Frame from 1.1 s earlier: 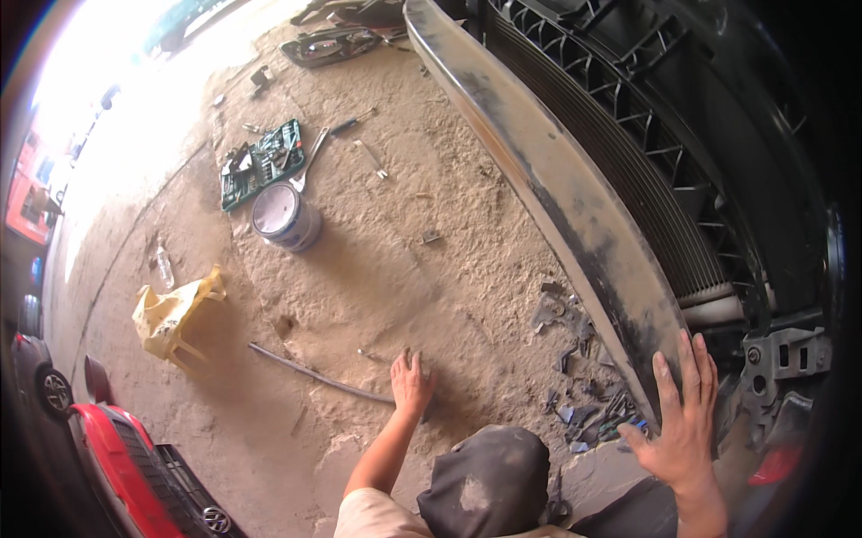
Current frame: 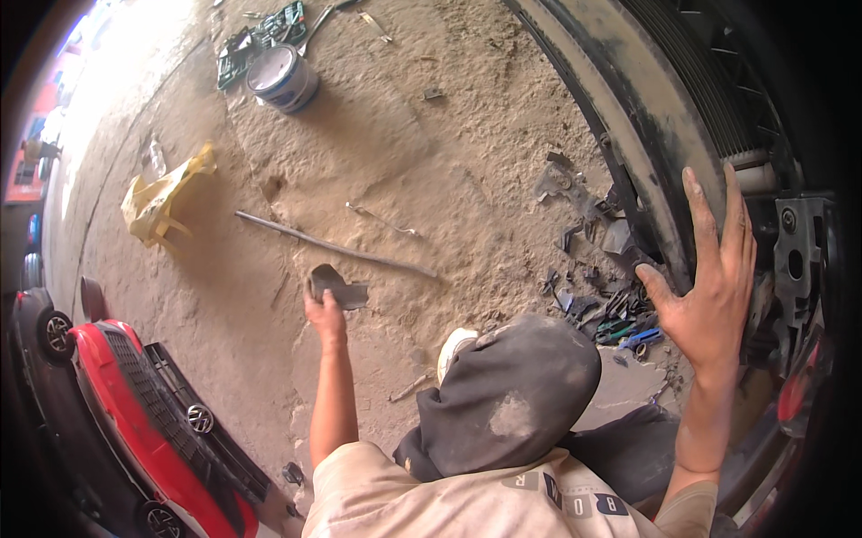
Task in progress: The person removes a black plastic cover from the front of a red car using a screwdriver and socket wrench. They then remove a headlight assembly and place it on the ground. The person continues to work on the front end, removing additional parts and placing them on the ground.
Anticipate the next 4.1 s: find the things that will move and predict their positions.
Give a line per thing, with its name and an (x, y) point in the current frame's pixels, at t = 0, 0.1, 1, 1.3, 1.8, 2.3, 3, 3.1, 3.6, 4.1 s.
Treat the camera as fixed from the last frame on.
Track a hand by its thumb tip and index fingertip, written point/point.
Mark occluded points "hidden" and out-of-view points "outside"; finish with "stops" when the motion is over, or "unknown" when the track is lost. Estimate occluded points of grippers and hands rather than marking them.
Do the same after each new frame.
dark gray flat plastic piece: (339, 288) (330, 297) (300, 319) stops
left hand: (326, 289)/(308, 279) (316, 303)/(310, 297) (445, 255)/(440, 249) (466, 254)/(467, 246) (512, 202)/(514, 192) (600, 338)/(603, 317) (596, 377)/(603, 361) (596, 379)/(601, 364) (590, 444)/(592, 427) (519, 503)/(515, 494)
right hand: (664, 269)/(690, 173) (660, 266)/(685, 172) (647, 274)/(659, 227) (653, 390)/(657, 375) (625, 430)/(637, 424) (598, 490)/(611, 478) (695, 468)/(711, 454) (682, 460)/(701, 441) (620, 490)/(632, 466) outside/(519, 525)

